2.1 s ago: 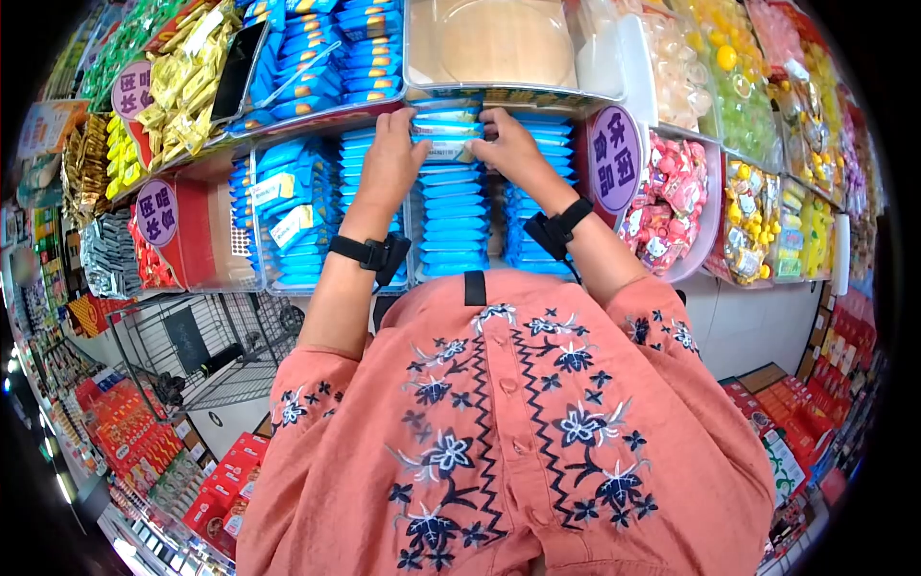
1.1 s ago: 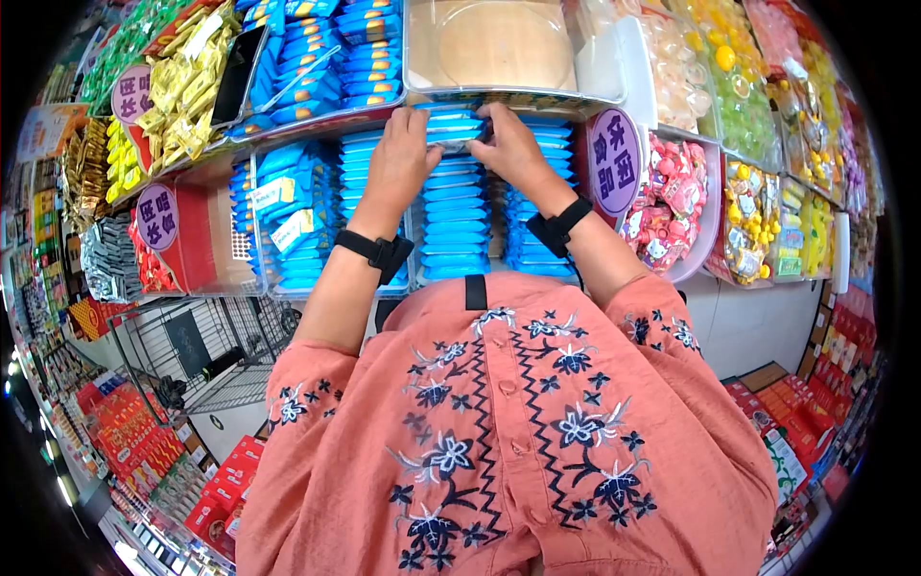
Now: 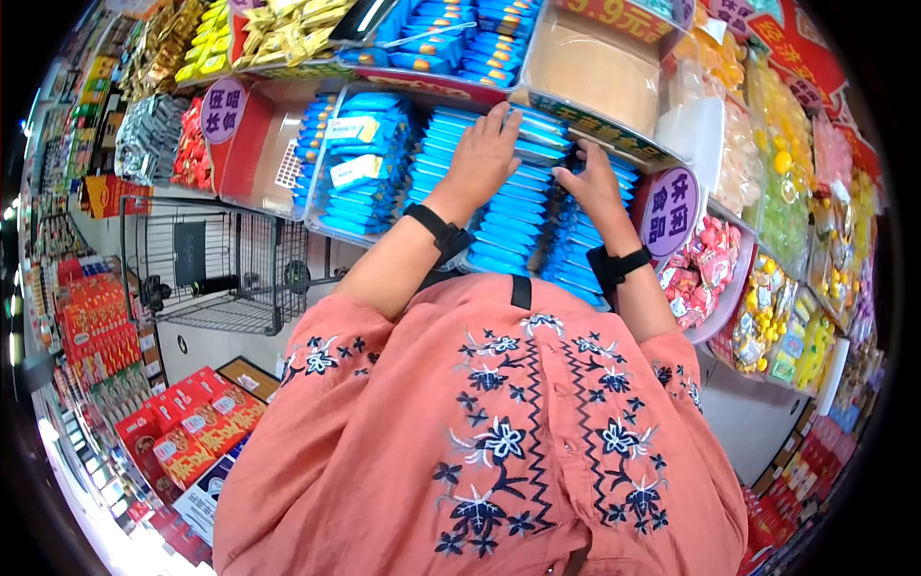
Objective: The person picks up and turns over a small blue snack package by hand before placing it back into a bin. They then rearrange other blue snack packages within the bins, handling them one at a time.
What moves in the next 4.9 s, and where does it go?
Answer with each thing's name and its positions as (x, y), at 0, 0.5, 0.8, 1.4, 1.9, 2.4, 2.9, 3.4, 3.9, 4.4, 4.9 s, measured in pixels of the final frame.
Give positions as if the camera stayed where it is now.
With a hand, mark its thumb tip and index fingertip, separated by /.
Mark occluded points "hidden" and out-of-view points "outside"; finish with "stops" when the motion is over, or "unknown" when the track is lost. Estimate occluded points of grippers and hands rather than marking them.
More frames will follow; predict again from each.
blue snack packet with white and yellow front: (355, 170) (355, 170) (355, 170) (357, 173) (359, 173) (363, 178) (356, 143) (359, 144) (357, 146) (364, 142) (383, 117)
blue snack packet with white and yellow front: (351, 128) (351, 128) (351, 128) (351, 128) (351, 128) (351, 128) (362, 123) (364, 126) (361, 130) (369, 126) (387, 106)
left hand: (515, 159)/(518, 113) (364, 195)/(347, 174) (346, 191)/(333, 167) (340, 196)/(334, 170) (339, 196)/(335, 171) (337, 201)/(338, 166) (343, 152)/(341, 134) (340, 159)/(342, 138) (340, 211)/(347, 187) (350, 159)/(346, 109) (366, 125)/(372, 88)
right hand: (556, 169)/(579, 140) (571, 174)/(588, 151) (529, 178)/(541, 158) (418, 196)/(434, 175) (398, 202)/(416, 184) (372, 179)/(386, 174) (369, 145)/(380, 141) (380, 142)/(394, 140) (390, 139)/(396, 144) (388, 135)/(393, 140) (394, 123)/(395, 127)

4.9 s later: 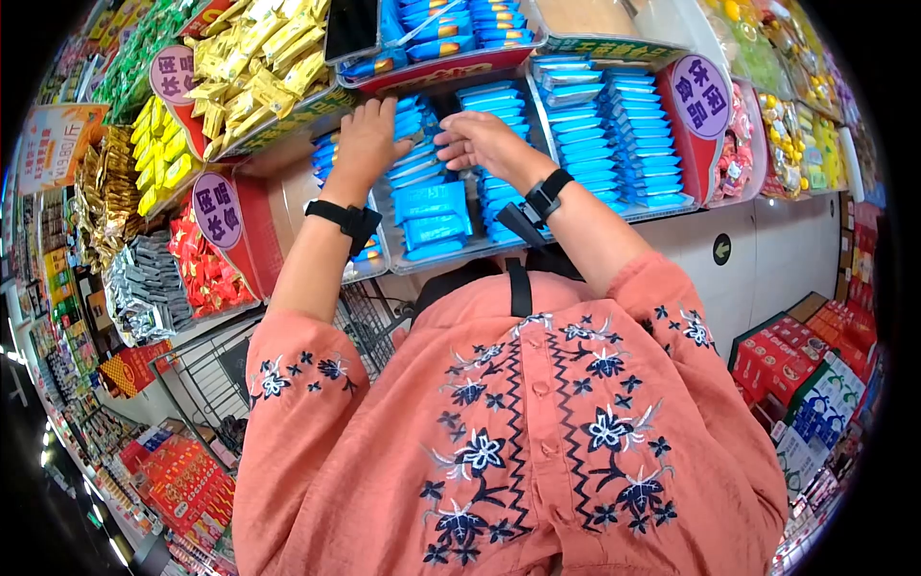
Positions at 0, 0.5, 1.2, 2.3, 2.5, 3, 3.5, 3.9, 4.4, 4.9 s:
few blue snack packets: (433, 213) (433, 213) (433, 213) (433, 213) (433, 213) (433, 213) (433, 213) (437, 211) (436, 210) (422, 186)
left hand: (403, 140)/(392, 98) (396, 135)/(380, 97) (408, 129)/(376, 106) (417, 171)/(411, 105) (406, 146)/(393, 91) (392, 142)/(382, 103) (406, 145)/(379, 96) (424, 224)/(422, 172) (426, 237)/(428, 194) (410, 210)/(409, 179)
right hand: (445, 120)/(441, 126) (490, 125)/(483, 128) (539, 139)/(549, 114) (544, 145)/(550, 114) unknown

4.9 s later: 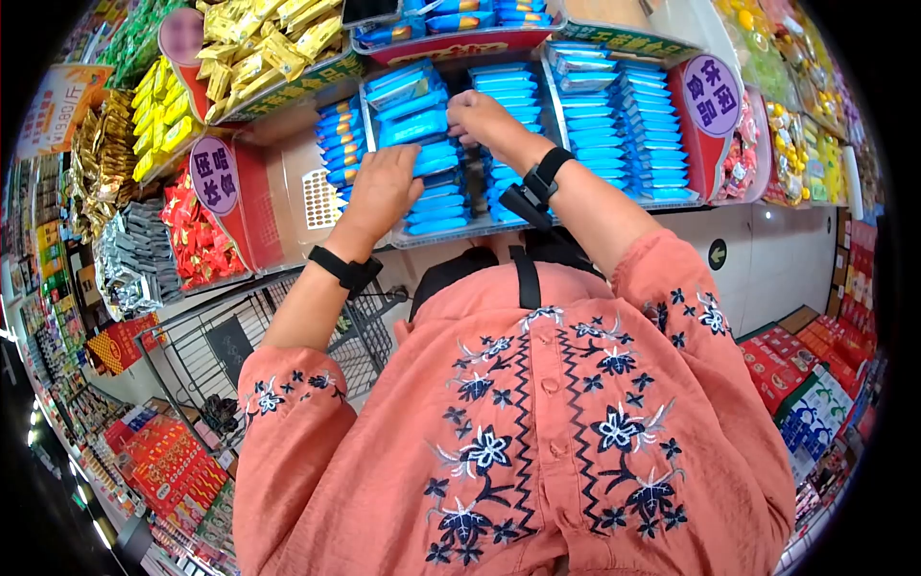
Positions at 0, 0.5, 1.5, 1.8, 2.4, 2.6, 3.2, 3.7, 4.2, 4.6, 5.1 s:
few blue snack packets: (429, 158) (414, 121) (412, 119) (413, 118) (404, 123) stops
left hand: (416, 181)/(418, 149) (409, 139)/(391, 103) (411, 133)/(401, 93) (415, 129)/(402, 90) (504, 117)/(507, 90) (505, 112)/(508, 89) (509, 121)/(514, 100) (538, 121)/(542, 98) (517, 121)/(514, 96) (500, 127)/(493, 100) (501, 124)/(496, 98)
right hand: (445, 109)/(447, 113) (446, 108)/(450, 99) (541, 110)/(537, 103) (555, 142)/(552, 129) (516, 177)/(520, 139) stops

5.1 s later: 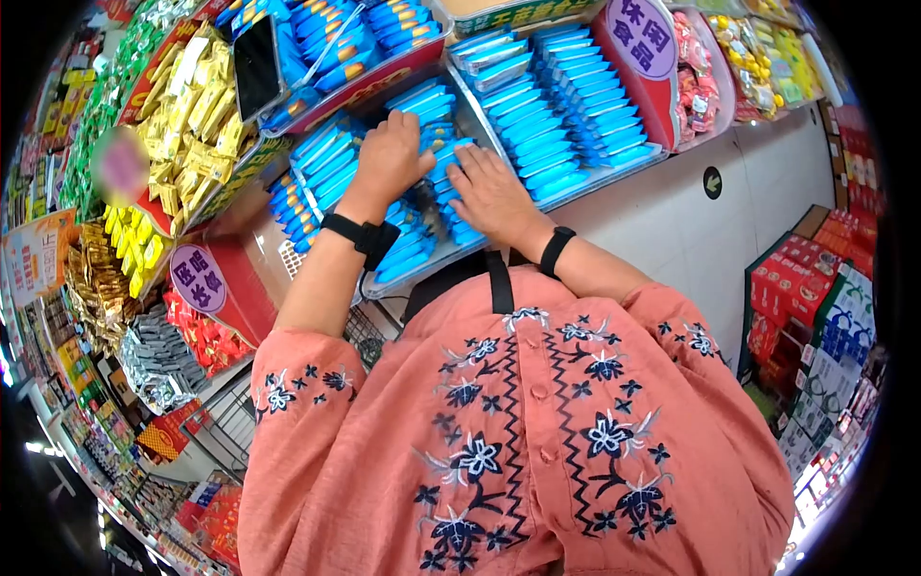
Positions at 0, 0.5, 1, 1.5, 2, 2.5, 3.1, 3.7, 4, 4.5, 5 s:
handful of blue snack packets: (430, 140) (427, 136) (428, 143) (405, 202) (371, 207) (380, 222) (400, 243) (399, 259) stops
left hand: (427, 153)/(413, 130) (429, 148)/(411, 123) (433, 163)/(404, 131) (405, 229)/(375, 196) (374, 220)/(352, 194) (379, 239)/(362, 212) (409, 264)/(391, 226) (429, 127)/(415, 101) (428, 126)/(418, 97) (429, 130)/(417, 96) (430, 127)/(405, 94)

